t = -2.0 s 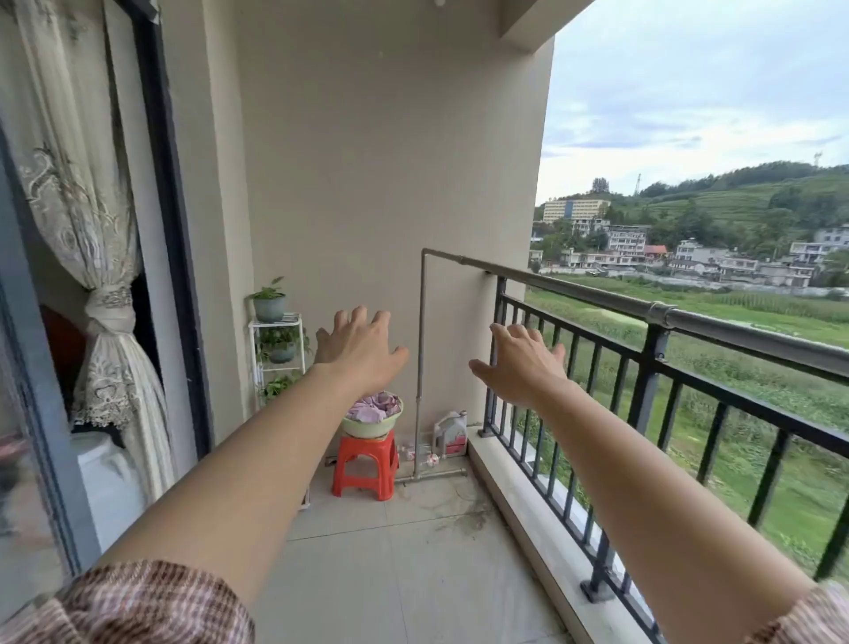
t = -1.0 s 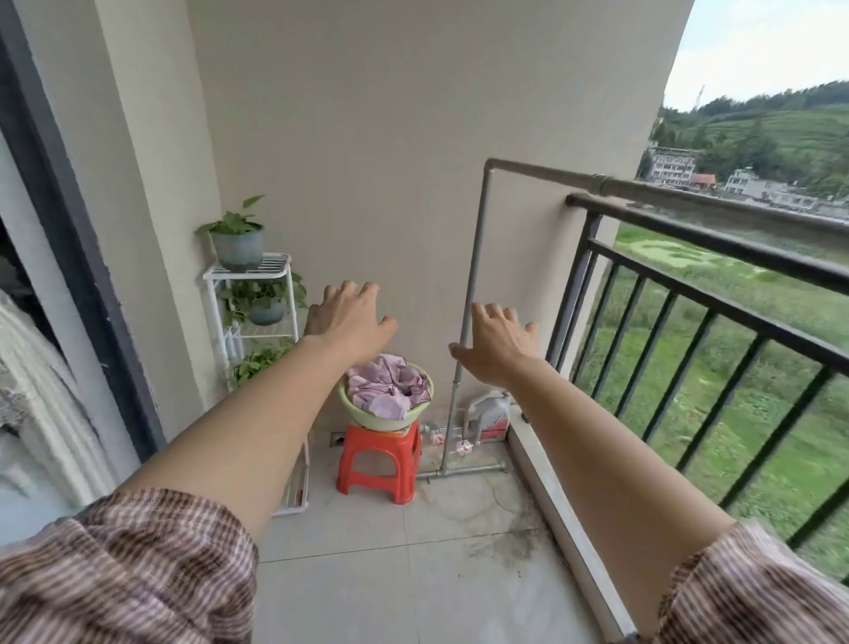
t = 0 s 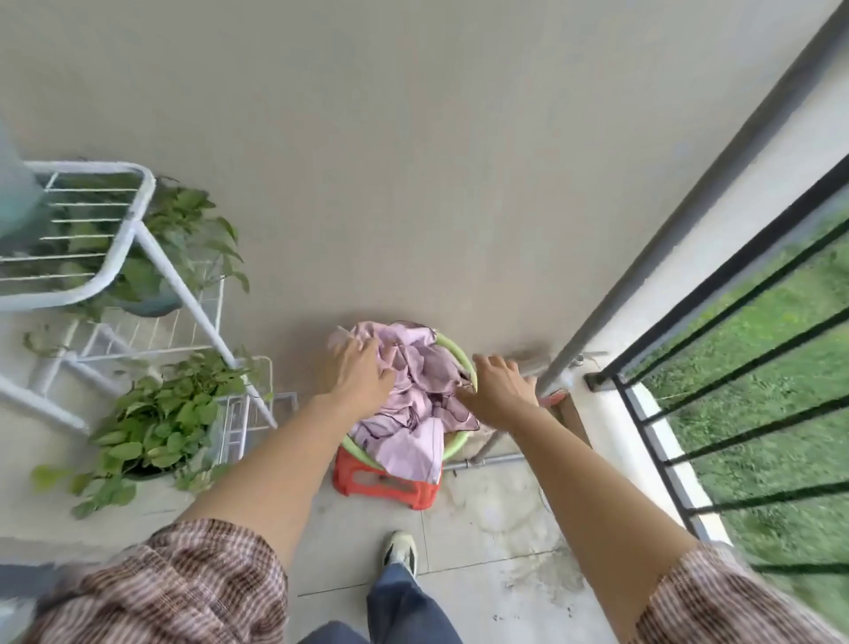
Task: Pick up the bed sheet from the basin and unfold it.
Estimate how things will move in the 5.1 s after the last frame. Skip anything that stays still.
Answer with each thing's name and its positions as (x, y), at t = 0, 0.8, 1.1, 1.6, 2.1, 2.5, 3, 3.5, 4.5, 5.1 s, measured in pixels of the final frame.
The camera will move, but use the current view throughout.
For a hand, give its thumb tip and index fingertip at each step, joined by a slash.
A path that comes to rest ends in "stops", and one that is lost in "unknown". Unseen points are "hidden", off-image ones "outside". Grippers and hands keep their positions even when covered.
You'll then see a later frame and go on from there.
pink floral bed sheet: (409, 398) (409, 398) (398, 378) (410, 345) (423, 302) (416, 270) (441, 255) (425, 289) (448, 251) (419, 201)
left hand: (390, 368)/(375, 354) (400, 406)/(414, 377) (402, 395)/(413, 390) (391, 390)/(399, 384) (430, 319)/(450, 316) (396, 223)/(415, 218) (380, 203)/(389, 214) (445, 192)/(451, 201) (486, 156)/(476, 158) outside
right hand: (455, 386)/(474, 361) (453, 419)/(459, 408) (459, 398)/(458, 408) (506, 302)/(505, 324) (475, 206)/(467, 239) (466, 304)/(460, 273) (565, 86)/(554, 105) (449, 123)/(448, 115) (495, 37)/(482, 54) (503, 290)/(496, 315)

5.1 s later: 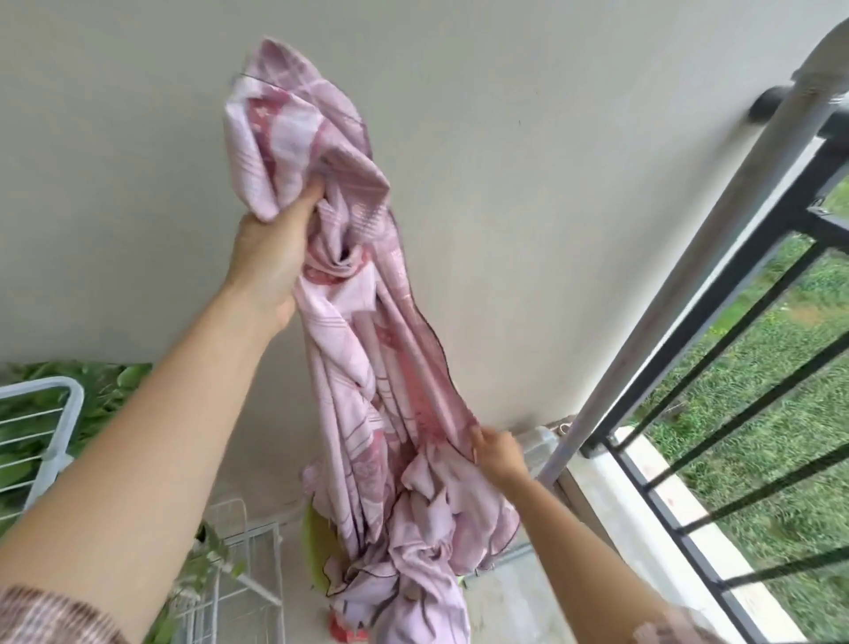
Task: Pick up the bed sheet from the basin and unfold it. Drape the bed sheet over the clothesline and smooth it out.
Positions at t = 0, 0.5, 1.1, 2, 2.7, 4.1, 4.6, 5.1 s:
pink floral bed sheet: (371, 365) (421, 390) (371, 379) (376, 267) (460, 246) hidden hidden hidden
left hand: (328, 176)/(335, 192) (402, 289)/(402, 290) (299, 190)/(285, 204) (304, 46)/(317, 57) (406, 312)/(298, 151) unknown
right hand: (475, 423)/(473, 453) (412, 96)/(401, 128) (474, 470)/(481, 477) (504, 232)/(477, 222) outside unknown

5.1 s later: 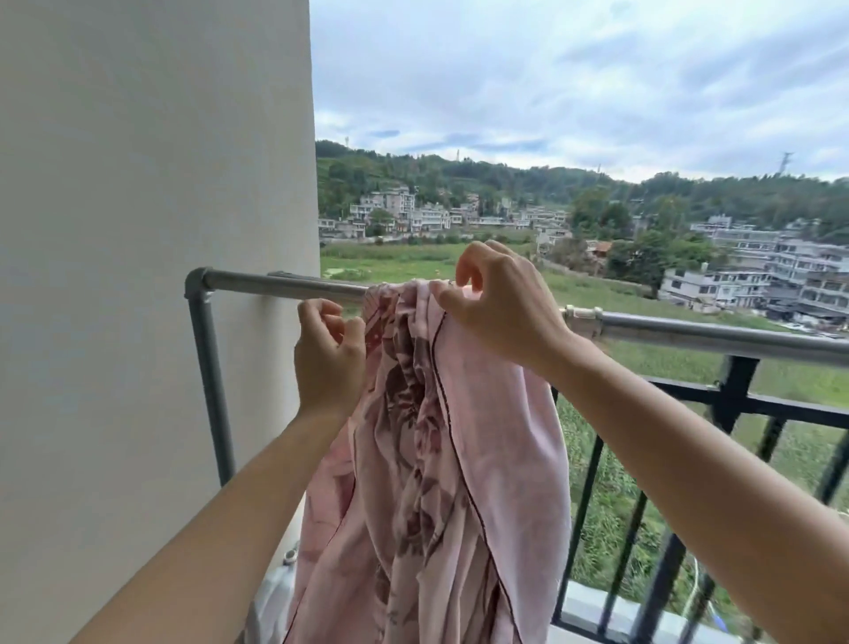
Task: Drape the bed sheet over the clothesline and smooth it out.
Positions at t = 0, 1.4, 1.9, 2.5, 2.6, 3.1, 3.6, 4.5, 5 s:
pink floral bed sheet: (431, 465) (450, 444) (509, 484) (573, 522) (569, 519) (595, 502) (666, 469) outside outside
left hand: (353, 314)/(343, 312) (301, 269)/(273, 271) (572, 304)/(544, 263) (777, 396)/(677, 377) (729, 372)/(669, 377) (614, 315)/(631, 335) (551, 231)/(539, 241) outside outside
right hand: (432, 283)/(457, 284) (654, 274)/(647, 295) (688, 303)/(684, 330) (708, 318)/(693, 334) (708, 320)/(700, 339) (685, 338)/(655, 294) outside outside outside

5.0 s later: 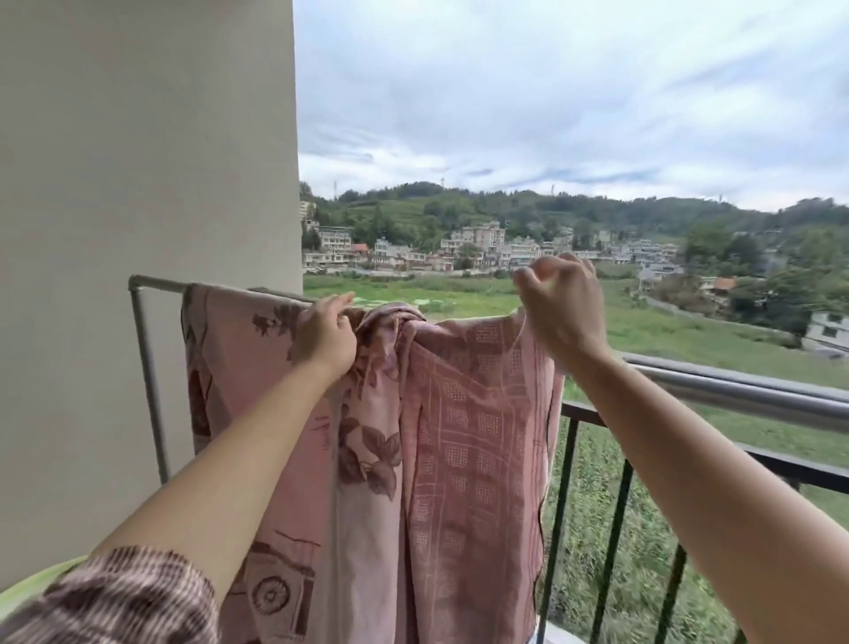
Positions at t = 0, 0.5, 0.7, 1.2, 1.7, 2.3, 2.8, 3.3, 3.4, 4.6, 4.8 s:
pink floral bed sheet: (371, 465) (377, 436) (369, 434) (363, 428) (373, 410) (423, 454) (465, 484) (595, 545) (641, 591) outside outside
left hand: (336, 318)/(347, 294) (365, 316)/(374, 304) (366, 314)/(363, 304) (342, 305)/(332, 328) (278, 281)/(279, 292) (438, 310)/(437, 298) (439, 308)/(431, 318) (578, 352)/(568, 332) (693, 399)/(674, 367) outside outside
right hand: (518, 270)/(521, 294) (466, 332)/(453, 346) (462, 321)/(457, 341) (454, 319)/(461, 344) (512, 308)/(510, 333) (624, 345)/(614, 356) outside/(830, 365) outside outside outside outside

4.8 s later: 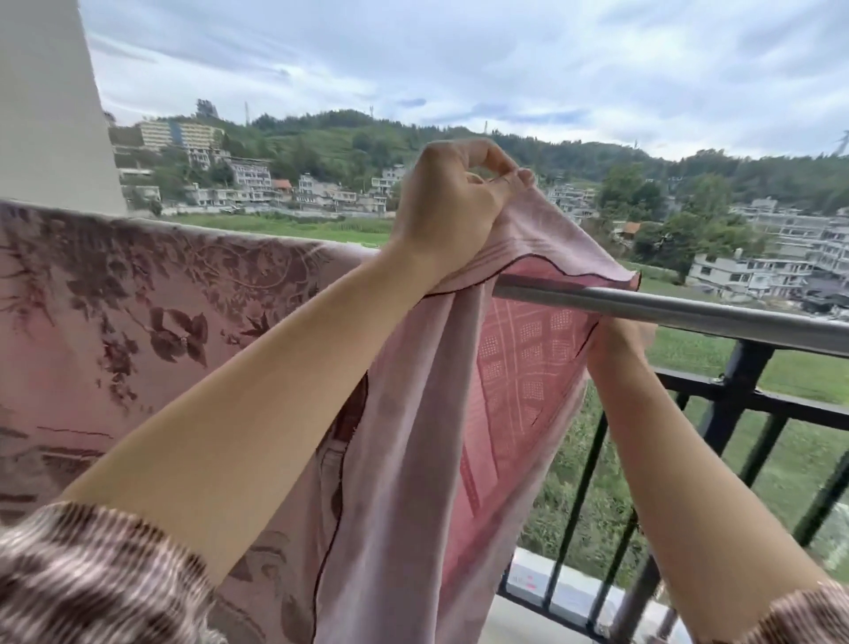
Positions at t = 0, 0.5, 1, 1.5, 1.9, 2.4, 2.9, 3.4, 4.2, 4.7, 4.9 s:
pink floral bed sheet: (338, 432) (426, 468) (451, 520) (451, 518) (568, 527) outside outside outside outside outside outside
left hand: (523, 171)/(521, 180) (607, 445)/(542, 377) (609, 422)/(592, 411) (620, 396)/(602, 399) (816, 247)/(835, 279) outside outside outside outside outside outside
right hand: (599, 288)/(602, 293) (599, 374)/(577, 355) (646, 343)/(636, 357) (663, 348)/(640, 358) (721, 329)/(718, 324) outside outside outside outside outside outside

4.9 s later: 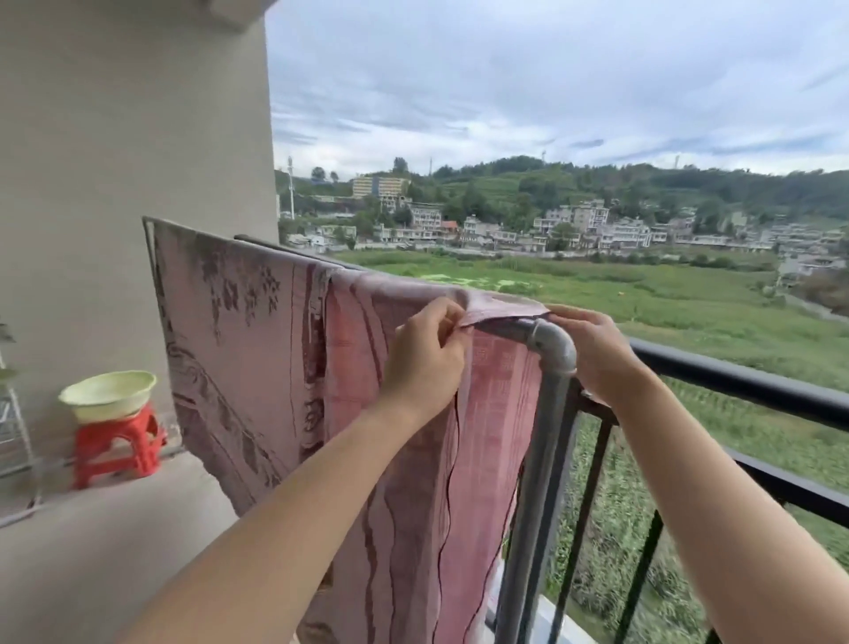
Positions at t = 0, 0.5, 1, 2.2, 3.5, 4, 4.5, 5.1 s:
pink floral bed sheet: (325, 412) (373, 448) (354, 399) (354, 399) (354, 399) (179, 254) (161, 249) (152, 251)
left hand: (468, 319)/(472, 331) (554, 431)/(548, 423) (475, 392)/(485, 405) (125, 323)/(132, 315) (130, 240)/(131, 236) (156, 229)/(161, 234) (125, 201)/(126, 201) (131, 207)/(125, 213)
right hand: (537, 320)/(523, 311) (623, 385)/(591, 363) (592, 312)/(568, 313) (181, 321)/(191, 307) (149, 220)/(155, 212) (160, 217)/(162, 219) (164, 217)/(174, 224) (150, 222)/(164, 226)

